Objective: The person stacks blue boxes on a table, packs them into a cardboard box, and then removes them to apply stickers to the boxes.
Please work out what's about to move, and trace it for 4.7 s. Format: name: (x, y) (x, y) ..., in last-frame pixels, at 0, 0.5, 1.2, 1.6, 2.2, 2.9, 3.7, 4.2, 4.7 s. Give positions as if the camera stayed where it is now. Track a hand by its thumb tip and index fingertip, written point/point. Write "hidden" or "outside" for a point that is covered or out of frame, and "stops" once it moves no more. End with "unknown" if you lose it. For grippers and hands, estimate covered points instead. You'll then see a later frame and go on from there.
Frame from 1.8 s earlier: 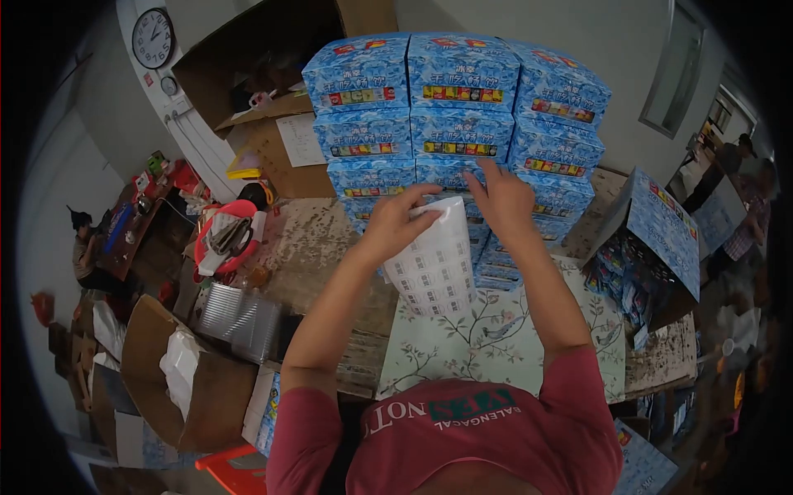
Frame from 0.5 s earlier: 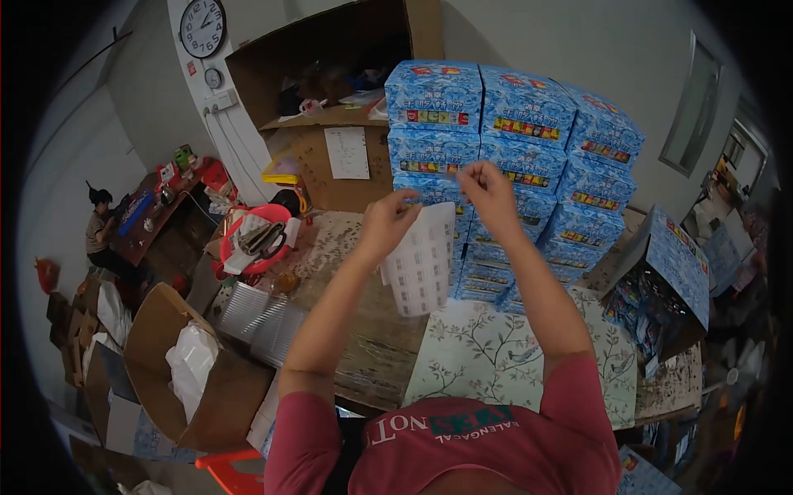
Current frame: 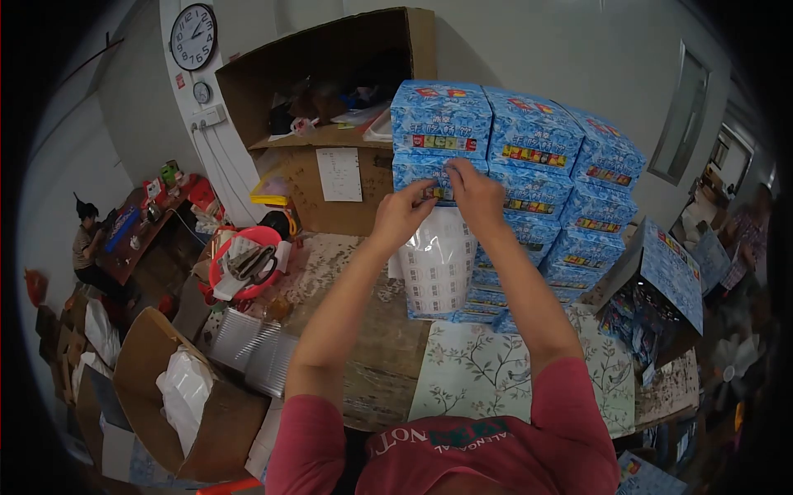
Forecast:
white sticker sheet: (437, 260) (458, 278) (443, 297) (417, 277) (445, 292) (415, 285) (411, 266) (415, 276) (416, 269)
left hand: (433, 203)/(431, 183) (443, 239)/(442, 218) (426, 250)/(426, 241) (423, 236)/(424, 217) (444, 264)/(447, 253) (406, 220)/(395, 215) (426, 216)/(405, 214) stops
right hand: (448, 170)/(456, 160) (478, 237)/(478, 236) (458, 246)/(459, 242) (448, 211)/(453, 211) (477, 271)/(479, 264) (618, 250)/(627, 246) (607, 228)/(613, 226) (520, 235)/(521, 233) (514, 230)/(516, 229)

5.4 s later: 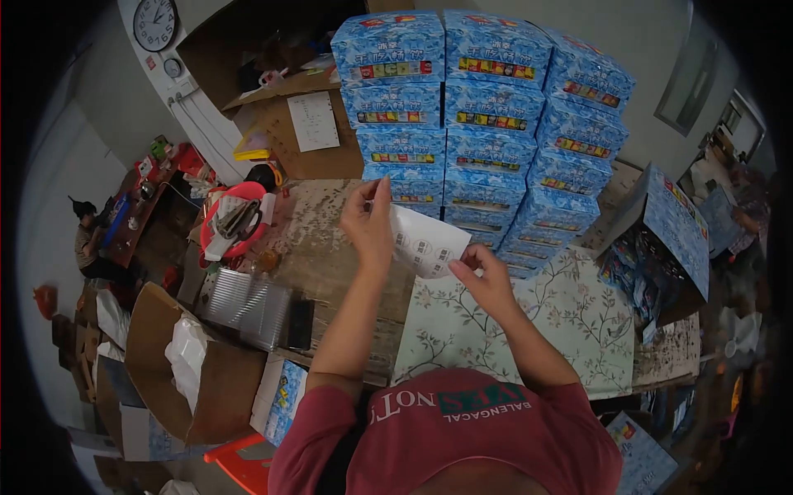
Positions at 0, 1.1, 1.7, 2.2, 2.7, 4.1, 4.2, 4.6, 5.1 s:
white sticker sheet: (425, 243) (543, 280) (536, 296) (539, 281) (532, 260) (562, 274) (549, 295) (537, 307) (529, 304)
left hand: (387, 183)/(382, 181) (540, 249)/(540, 245) (547, 244)/(547, 251) (543, 233)/(544, 241) (554, 210)/(553, 197) (553, 271)/(552, 264) (553, 276)/(552, 272) (556, 273)/(555, 269) (543, 260)/(541, 261)
right hand: (455, 262)/(462, 259) (558, 257)/(559, 252) (559, 260)/(562, 252) (563, 250)/(567, 246) (575, 210)/(576, 209) (585, 267)/(590, 263) (582, 274)/(586, 267) (573, 277)/(575, 269) (567, 271)/(570, 265)

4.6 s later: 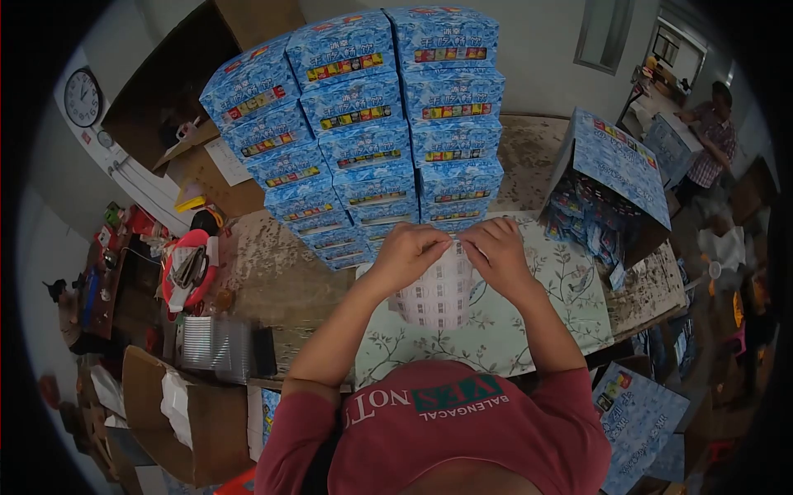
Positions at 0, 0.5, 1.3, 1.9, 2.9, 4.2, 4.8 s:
white sticker sheet: (435, 286) (442, 278) (366, 225) (348, 235) (342, 241) (324, 270) (275, 281)
left hand: (447, 247)/(447, 243) (444, 236)/(446, 238) (363, 188)/(358, 185) (359, 187)/(357, 186) (359, 190)/(356, 188) (341, 209)/(338, 203) (297, 233)/(299, 231)
right hand: (470, 246)/(468, 237) (471, 241)/(471, 234) (379, 182)/(383, 184) (384, 176)/(391, 176) (372, 178)/(378, 177) (360, 212)/(365, 211) (315, 230)/(304, 227)

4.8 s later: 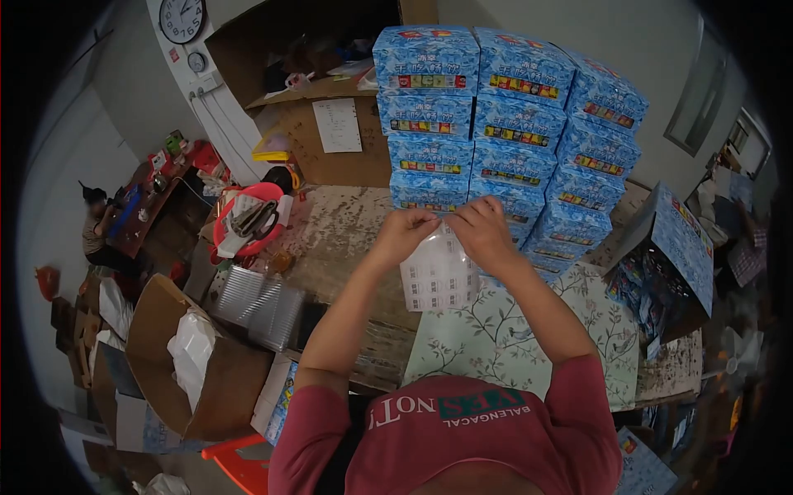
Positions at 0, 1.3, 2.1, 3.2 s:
white sticker sheet: (437, 267) (416, 242) (418, 277) (479, 263)
left hand: (436, 224)/(435, 222) (423, 217)/(426, 198) (416, 249)/(419, 249) (571, 201)/(552, 197)
right hand: (459, 228)/(451, 221) (441, 210)/(442, 201) (436, 254)/(430, 247) (622, 146)/(609, 146)

